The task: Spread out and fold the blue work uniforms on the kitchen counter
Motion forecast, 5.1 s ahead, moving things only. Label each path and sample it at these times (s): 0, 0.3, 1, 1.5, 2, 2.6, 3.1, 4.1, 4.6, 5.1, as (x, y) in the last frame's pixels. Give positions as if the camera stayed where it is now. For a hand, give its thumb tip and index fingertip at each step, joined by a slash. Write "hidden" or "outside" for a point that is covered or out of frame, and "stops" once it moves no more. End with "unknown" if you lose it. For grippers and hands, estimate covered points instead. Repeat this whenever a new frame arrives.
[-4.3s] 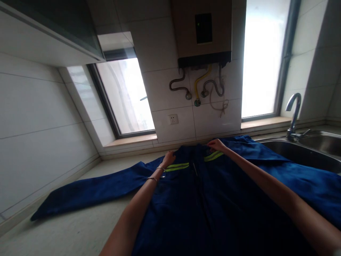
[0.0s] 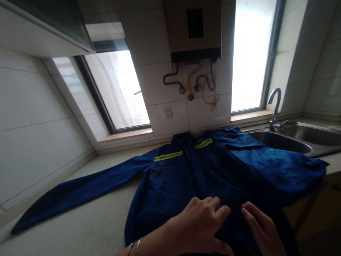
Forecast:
left hand: (235, 251)/(225, 215) (231, 219)/(229, 213) (233, 255)/(224, 248) (228, 251)/(231, 252) (197, 189)/(209, 169) (217, 198)/(217, 196) (212, 203)/(214, 181) (205, 199)/(210, 197) (209, 211)/(215, 205) (219, 224)/(225, 209)
right hand: (243, 212)/(241, 216) (234, 207)/(230, 194) (234, 194)/(232, 190) (235, 191)/(236, 183) (231, 193)/(230, 188) (221, 199)/(222, 192) (223, 194)/(222, 191) (229, 206)/(227, 201) (228, 210)/(223, 205) (236, 212)/(228, 208)

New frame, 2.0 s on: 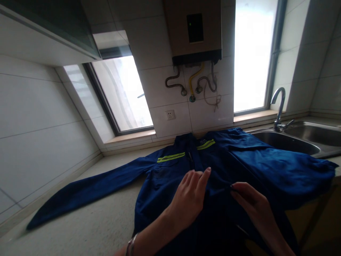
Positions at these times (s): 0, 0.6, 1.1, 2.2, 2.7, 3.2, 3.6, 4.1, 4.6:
left hand: (198, 189)/(209, 170) (217, 199)/(217, 196) (212, 204)/(214, 182) (205, 199)/(210, 197) (209, 210)/(214, 205) (217, 223)/(224, 209) (215, 211)/(218, 205) (214, 215)/(213, 215) (224, 231)/(216, 212)
right hand: (231, 194)/(231, 189) (222, 200)/(223, 193) (223, 194)/(222, 191) (229, 206)/(226, 201) (227, 210)/(222, 205) (235, 212)/(227, 208) (232, 211)/(227, 210) (229, 215)/(221, 216) (232, 220)/(223, 217)

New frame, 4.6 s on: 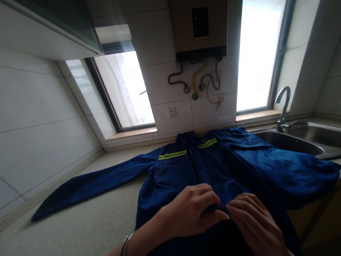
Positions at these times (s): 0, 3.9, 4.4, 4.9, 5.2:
left hand: (230, 228)/(221, 210) (225, 216)/(222, 224) (225, 217)/(217, 223) (222, 210)/(214, 218) (220, 199)/(210, 202)

